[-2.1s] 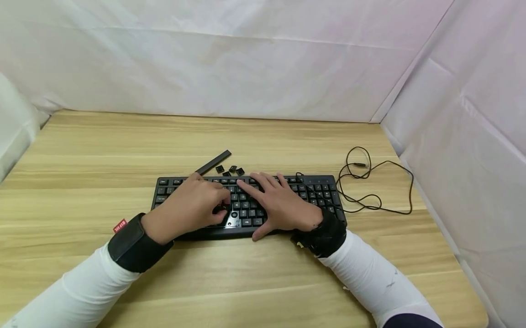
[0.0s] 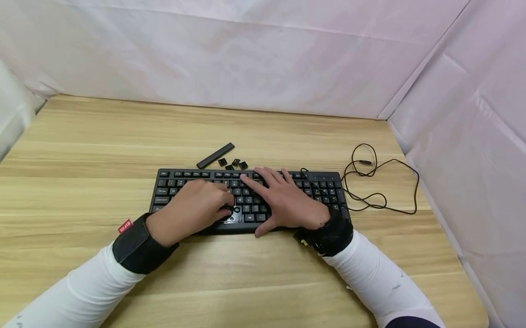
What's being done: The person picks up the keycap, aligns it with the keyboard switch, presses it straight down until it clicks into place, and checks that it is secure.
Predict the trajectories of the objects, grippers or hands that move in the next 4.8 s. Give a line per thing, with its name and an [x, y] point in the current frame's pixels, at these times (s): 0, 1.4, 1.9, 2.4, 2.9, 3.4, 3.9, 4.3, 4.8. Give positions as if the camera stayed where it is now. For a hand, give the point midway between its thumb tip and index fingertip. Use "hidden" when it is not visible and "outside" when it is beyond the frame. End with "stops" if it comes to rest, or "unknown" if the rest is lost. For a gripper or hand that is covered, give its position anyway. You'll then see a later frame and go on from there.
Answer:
left hand: [229, 212] [228, 211] [224, 208] [227, 211] [228, 212] [221, 215] [218, 214] [225, 209] [237, 160]

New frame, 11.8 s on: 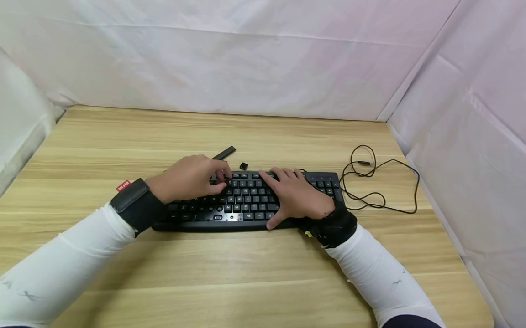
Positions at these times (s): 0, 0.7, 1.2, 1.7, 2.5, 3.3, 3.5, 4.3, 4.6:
small black keycap: [225, 179] [219, 187] [215, 188] [200, 205] [200, 207] hidden hidden [201, 207] [201, 207]
left hand: [225, 183] [222, 191] [217, 194] [202, 210] [201, 211] [201, 213] [200, 213] [209, 185] [220, 166]

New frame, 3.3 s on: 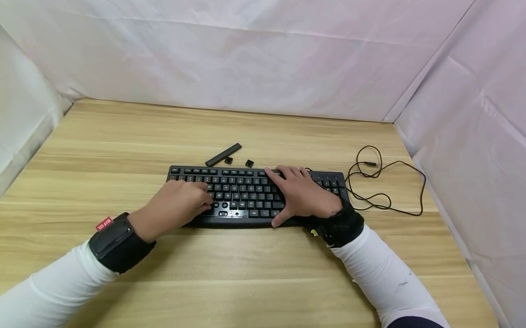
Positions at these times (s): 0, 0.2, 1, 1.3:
left hand: [208, 210] [207, 210] [216, 183] [227, 164]

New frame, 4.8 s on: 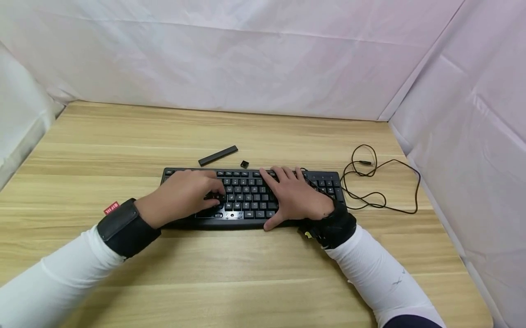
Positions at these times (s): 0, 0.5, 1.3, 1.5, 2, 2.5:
left hand: [220, 201] [220, 209] [218, 213] [216, 212] [221, 205] [240, 163]

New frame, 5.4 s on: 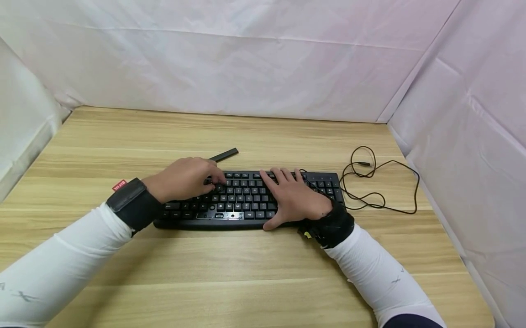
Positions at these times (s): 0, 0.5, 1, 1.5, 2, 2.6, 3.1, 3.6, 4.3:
small black keycap: [216, 184] [218, 184] [219, 184] [219, 185] [212, 198] [212, 203] stops
left hand: [218, 187] [221, 189] [220, 188] [221, 189] [214, 201] [212, 208] [212, 209] [210, 210] [219, 165]

